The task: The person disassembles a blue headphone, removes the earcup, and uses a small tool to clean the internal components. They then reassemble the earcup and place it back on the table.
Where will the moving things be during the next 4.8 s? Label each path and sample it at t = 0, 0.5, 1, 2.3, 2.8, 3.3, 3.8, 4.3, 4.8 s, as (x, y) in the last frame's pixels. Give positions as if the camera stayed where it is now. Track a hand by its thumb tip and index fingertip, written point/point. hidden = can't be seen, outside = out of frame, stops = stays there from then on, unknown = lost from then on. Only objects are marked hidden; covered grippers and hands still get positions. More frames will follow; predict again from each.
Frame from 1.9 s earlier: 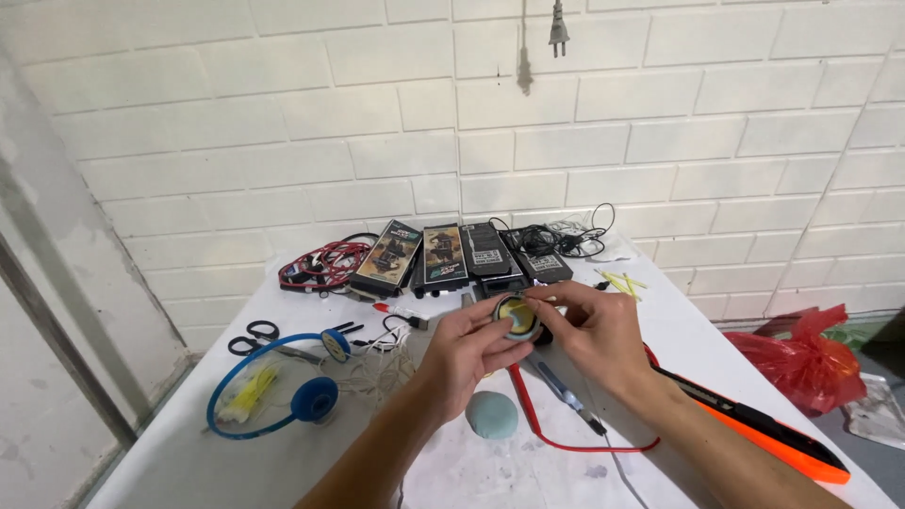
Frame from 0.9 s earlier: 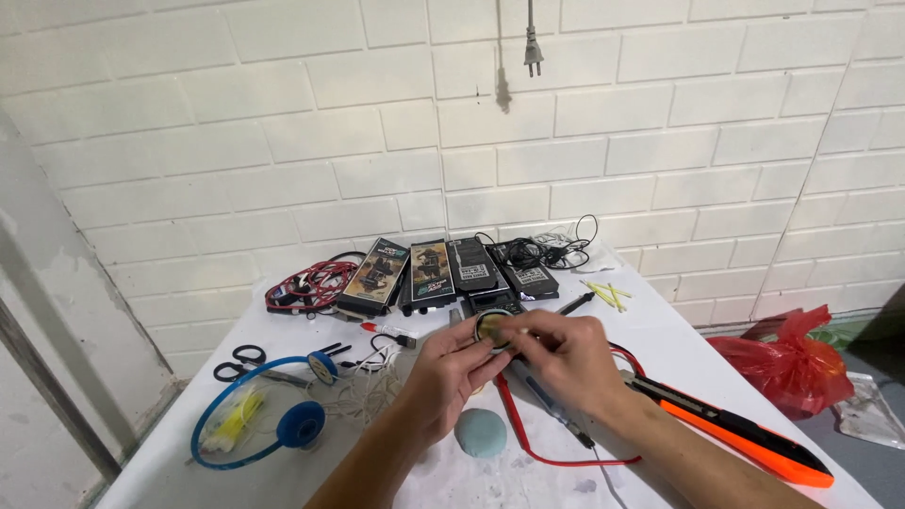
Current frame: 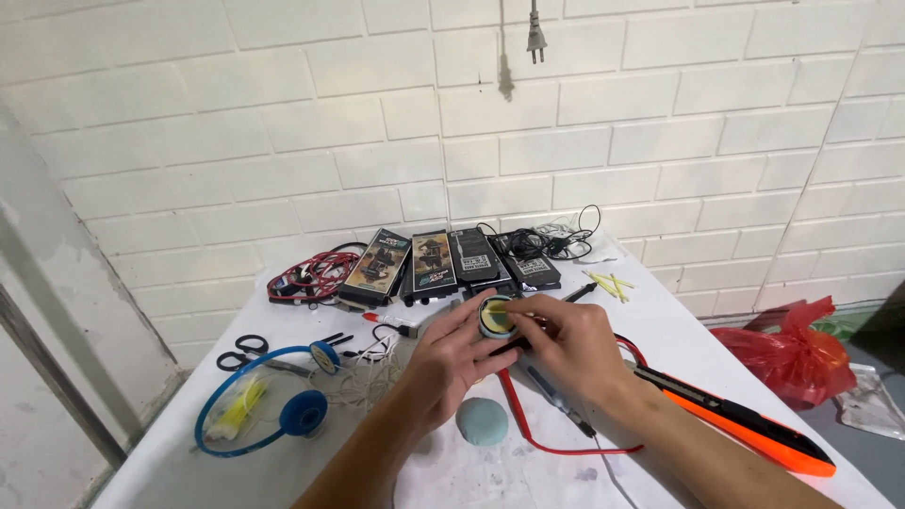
light blue earcup pad with yellow lining: (496, 317) (498, 314) (500, 317) (488, 310) (497, 313) (514, 330) stops
left hand: (484, 315)/(493, 293) (478, 307)/(494, 279) (482, 311)/(496, 286) (469, 308)/(480, 286) (477, 312)/(492, 285) (501, 325)/(512, 293) (503, 328)/(520, 307) (505, 328)/(522, 308) (504, 335)/(506, 302)
right hand: (514, 318)/(503, 309) (511, 311)/(498, 306) (513, 307)/(502, 303) (519, 304)/(513, 302) (520, 300)/(510, 305) (514, 307)/(502, 311) (513, 305)/(506, 311) (516, 308)/(513, 312) (516, 311)/(522, 317)

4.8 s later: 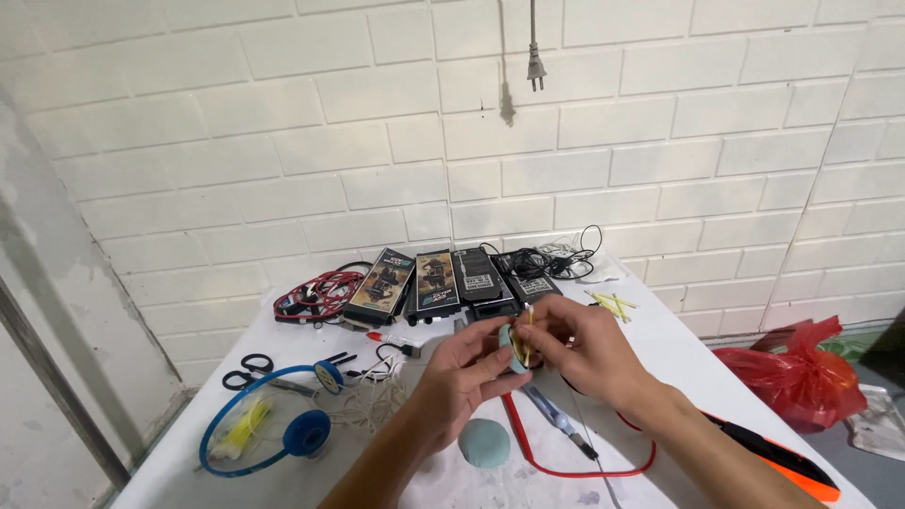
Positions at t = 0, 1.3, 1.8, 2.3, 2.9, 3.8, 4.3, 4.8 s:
left hand: (508, 354)/(511, 321) (512, 354)/(518, 323) (516, 362)/(516, 322) (499, 341)/(520, 338) (495, 333)/(518, 344) (493, 336)/(519, 353) (499, 341)/(520, 333) (518, 365)/(520, 332)

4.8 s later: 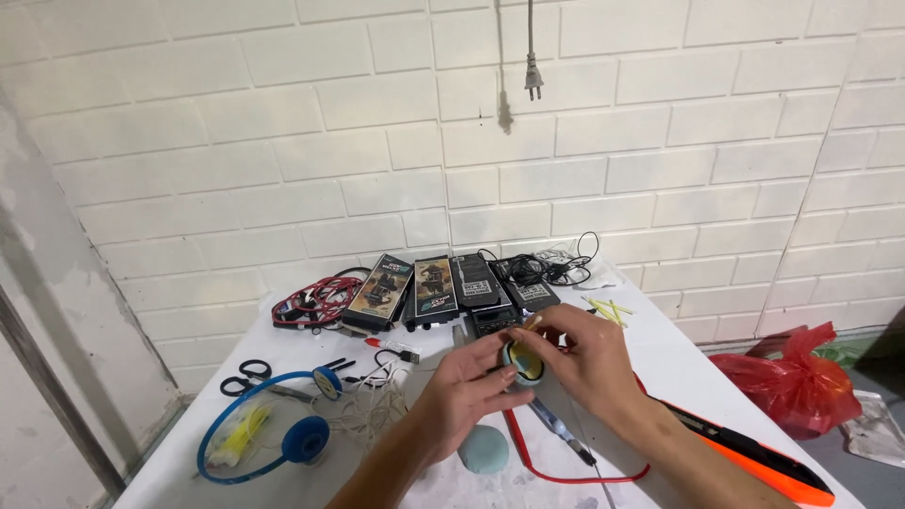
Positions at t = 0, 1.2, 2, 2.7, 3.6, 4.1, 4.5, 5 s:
light blue earcup pad with yellow lining: (523, 362) (498, 361) (495, 360) (497, 366) (501, 355) (499, 357) (503, 350) (505, 344)
yellow cotton swab: (529, 328) (519, 347) (518, 347) (512, 352) (527, 335) (523, 343) (527, 340) (534, 340)
left hand: (515, 371)/(518, 338) (506, 355)/(523, 335) (515, 378)/(519, 330) (494, 344)/(506, 323) (493, 338)/(515, 356) (511, 358)/(513, 330) (518, 382)/(498, 332) (511, 367)/(502, 332)
right hand: (517, 334)/(526, 335) (515, 353)/(512, 353) (512, 352)/(509, 350) (507, 365)/(502, 363) (518, 346)/(517, 343) (515, 354)/(512, 349) (517, 351)/(515, 344) (521, 348)/(516, 342)

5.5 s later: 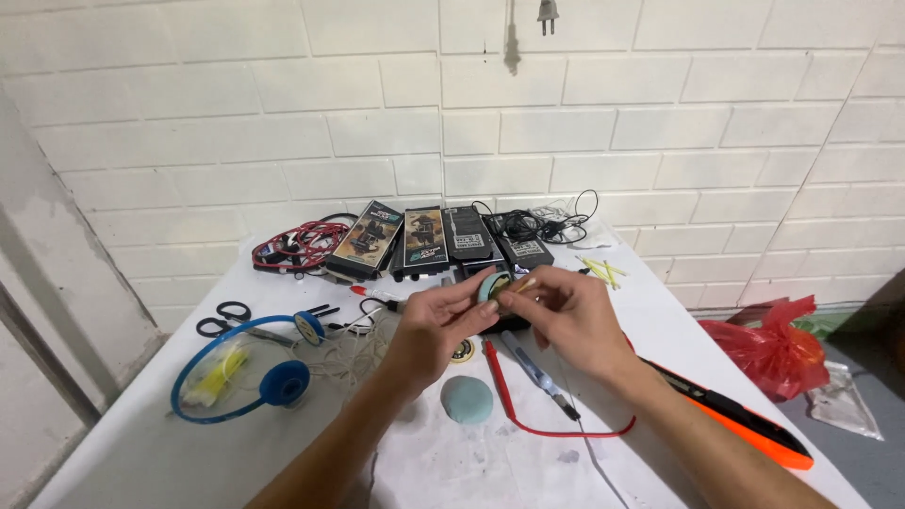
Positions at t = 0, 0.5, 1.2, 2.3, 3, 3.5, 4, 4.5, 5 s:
light blue earcup pad with yellow lining: (493, 288) (492, 290) (479, 299) (476, 306) (473, 304) (485, 306) (493, 294) (492, 286) (486, 296)
left hand: (497, 308)/(494, 269) (487, 298)/(491, 267) (477, 313)/(479, 265) (476, 295)/(496, 298) (467, 293)/(488, 282) (478, 308)/(470, 271) (482, 291)/(489, 266) (476, 290)/(484, 273) (475, 283)/(495, 272)
right hand: (502, 302)/(503, 297) (508, 291)/(510, 286) (499, 300)/(495, 300) (505, 297)/(495, 289) (500, 302)/(492, 290) (506, 300)/(500, 294) (503, 297)/(505, 272) (500, 284)/(525, 286) (495, 294)/(505, 301)

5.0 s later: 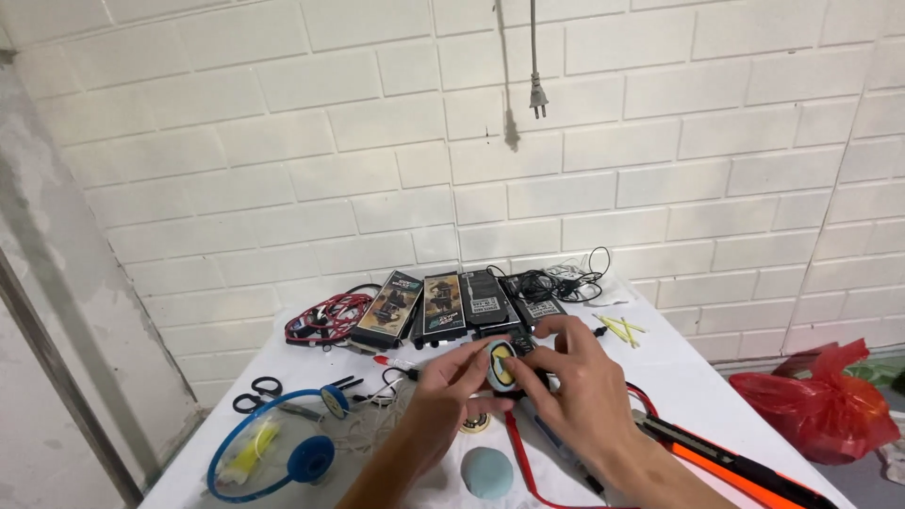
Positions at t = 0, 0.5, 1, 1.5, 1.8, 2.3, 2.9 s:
left hand: (491, 354)/(511, 341) (498, 363)/(497, 333) (496, 362)/(498, 339) (510, 380)/(499, 350) (481, 373)/(492, 328) (486, 369)/(495, 327) (480, 369)/(506, 333)
right hand: (511, 364)/(522, 370) (507, 365)/(512, 376) (513, 361)/(516, 383) (515, 370)/(524, 404) (501, 373)/(519, 397) (510, 365)/(520, 386) (516, 359)/(529, 371)

